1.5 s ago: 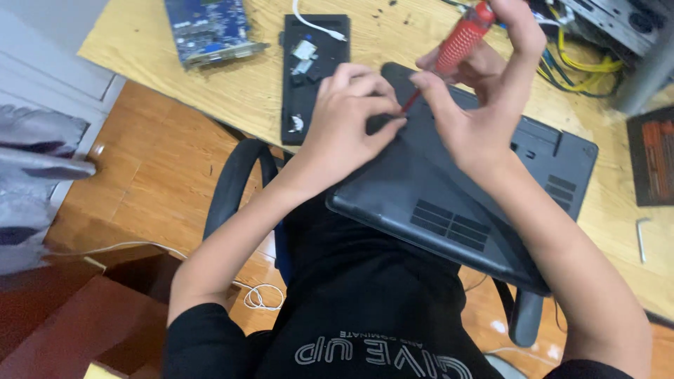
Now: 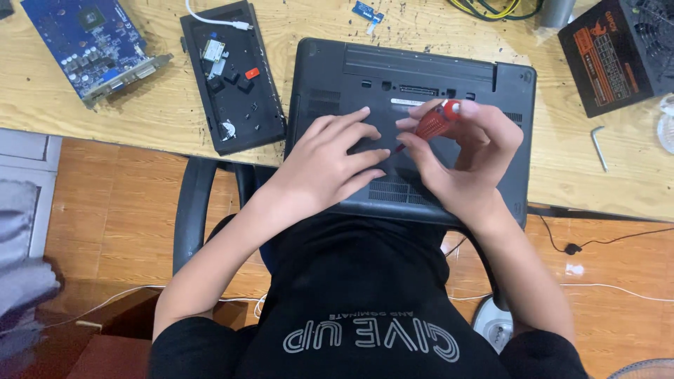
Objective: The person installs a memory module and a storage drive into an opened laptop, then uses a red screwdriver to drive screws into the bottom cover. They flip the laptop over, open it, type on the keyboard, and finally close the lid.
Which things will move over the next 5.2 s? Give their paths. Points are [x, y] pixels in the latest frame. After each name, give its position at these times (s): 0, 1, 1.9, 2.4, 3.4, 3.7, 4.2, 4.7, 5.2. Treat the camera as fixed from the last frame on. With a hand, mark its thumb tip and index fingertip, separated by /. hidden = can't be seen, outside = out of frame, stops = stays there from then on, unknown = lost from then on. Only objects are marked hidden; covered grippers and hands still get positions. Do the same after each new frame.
red screwdriver: [430, 125] [408, 131] [403, 144] [410, 135] [404, 143] [412, 133] [421, 138] [405, 142] [409, 143]
right hand: [402, 136]/[460, 102] [402, 145]/[421, 112] [391, 157]/[415, 127] [399, 143]/[412, 109] [408, 148]/[412, 126] [415, 140]/[422, 113] [413, 141]/[432, 117] [404, 148]/[416, 125] [401, 150]/[422, 127]

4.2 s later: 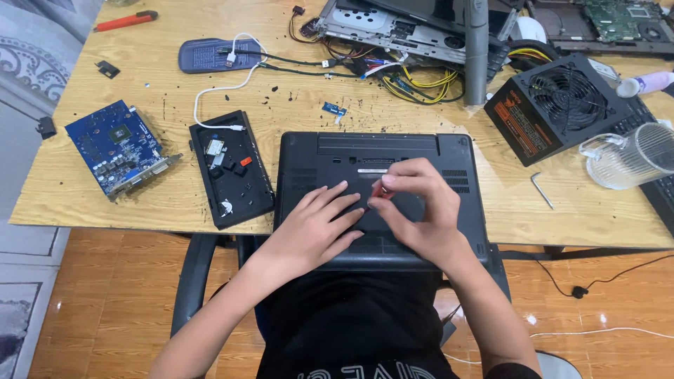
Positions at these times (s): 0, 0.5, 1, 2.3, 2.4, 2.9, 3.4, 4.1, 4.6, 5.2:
red screwdriver: [381, 192] [369, 196] [373, 197] [370, 193] [368, 195] [376, 193] [378, 192] [372, 202] [367, 205] [367, 200]
right hand: [377, 195]/[385, 175] [371, 201]/[374, 182] [369, 203]/[379, 183] [371, 201]/[375, 182] [372, 199]/[376, 183] [374, 200]/[383, 181] [371, 200]/[383, 178] [366, 207]/[374, 187] stops

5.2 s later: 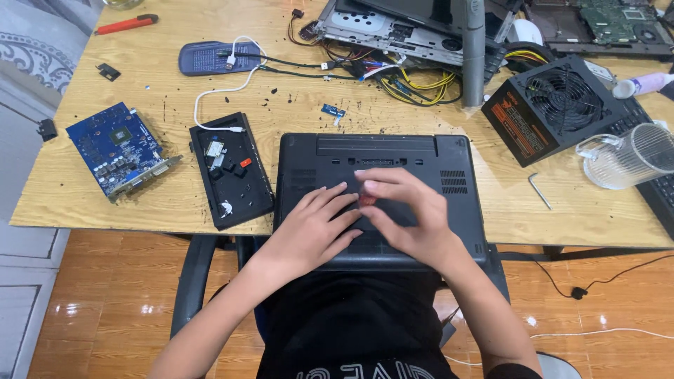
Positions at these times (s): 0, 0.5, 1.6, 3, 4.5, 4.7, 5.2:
red screwdriver: [366, 198] [365, 199] [372, 197] [365, 199] [243, 147] [241, 158] [241, 156]
left hand: [357, 237]/[360, 209] [356, 237]/[359, 210] [357, 237]/[357, 212] [357, 237]/[358, 209] [196, 207]/[203, 194] [205, 213]/[202, 197] [208, 217]/[208, 199]
right hand: [365, 205]/[371, 184] [363, 206]/[368, 188] [369, 206]/[380, 190] [362, 210]/[371, 192] [239, 154]/[237, 119] [237, 165]/[234, 131] [238, 162]/[242, 138]

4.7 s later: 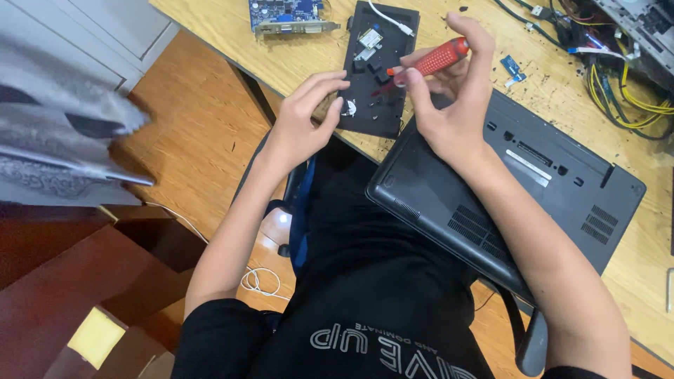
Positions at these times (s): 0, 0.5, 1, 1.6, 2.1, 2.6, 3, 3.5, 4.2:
red screwdriver: [428, 64] [427, 61] [423, 69] [439, 60] [416, 69] [421, 66] [415, 69] [421, 66] [452, 54]
left hand: [339, 103]/[345, 85] [338, 108]/[349, 90] [341, 110]/[349, 88] [348, 96]/[349, 91] [340, 91]/[347, 84] [336, 89]/[343, 79] [351, 106]/[351, 89] [351, 106]/[352, 88] [381, 74]/[370, 63]
right hand: [411, 70]/[451, 26] [415, 66]/[449, 40] [408, 71]/[441, 52] [426, 57]/[463, 40] [405, 74]/[434, 53] [407, 69]/[437, 57] [404, 71]/[432, 57] [411, 67]/[442, 55] [443, 46]/[478, 44]

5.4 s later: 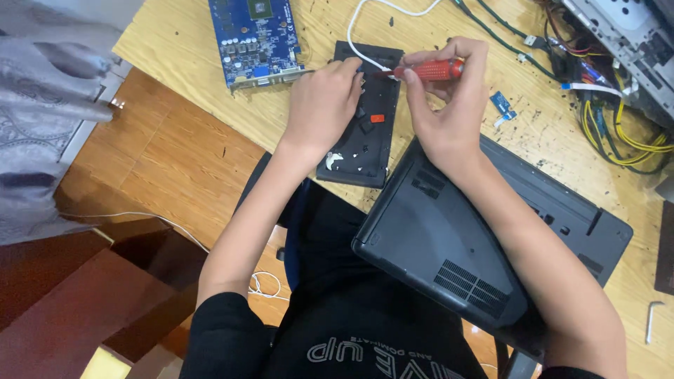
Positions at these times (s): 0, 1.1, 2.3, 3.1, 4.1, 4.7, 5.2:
red screwdriver: [427, 72] [494, 147] [561, 346] [618, 304] [537, 139] [528, 127] [507, 116]
small screw: hidden [401, 117] [469, 221] [504, 237] [473, 143] [477, 145] hidden
left hand: [359, 77]/[356, 68] [399, 126]/[399, 119] [452, 216]/[478, 217] [441, 275]/[453, 231] [447, 200]/[453, 153] [447, 202]/[451, 154] [443, 201]/[447, 155]
right hand: [410, 72]/[441, 62] [482, 139]/[525, 143] [530, 317]/outside [616, 307]/outside [528, 138]/[594, 133] [526, 132]/[587, 106] [492, 114]/[542, 86]

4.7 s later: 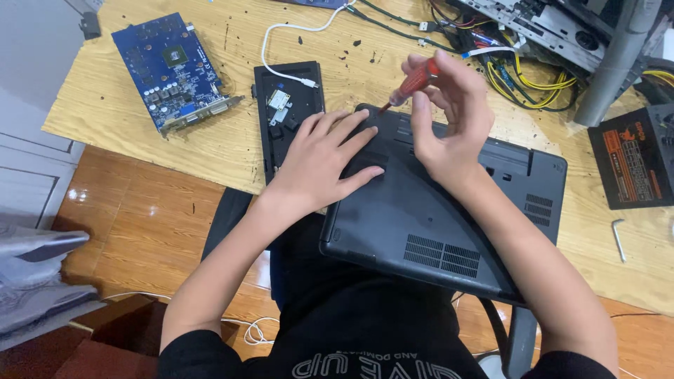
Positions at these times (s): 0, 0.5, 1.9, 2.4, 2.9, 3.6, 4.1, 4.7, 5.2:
red screwdriver: [412, 84] [394, 80] [398, 78] [394, 87] [394, 84] [394, 84] [397, 82] [399, 87] [397, 87]
left hand: [379, 174]/[371, 130] [376, 174]/[369, 133] [376, 177]/[371, 134] [380, 177]/[376, 129] [378, 186]/[382, 135] [394, 107]/[387, 82] [388, 123]/[385, 91] [348, 148]/[365, 130] [348, 152]/[366, 126]
right hand: [415, 90]/[445, 52] [385, 83]/[407, 46] [396, 75]/[415, 46] [391, 89]/[405, 63] [394, 86]/[415, 64] [393, 93]/[406, 64] [397, 85]/[410, 59] [408, 82]/[418, 56] [399, 85]/[410, 64]

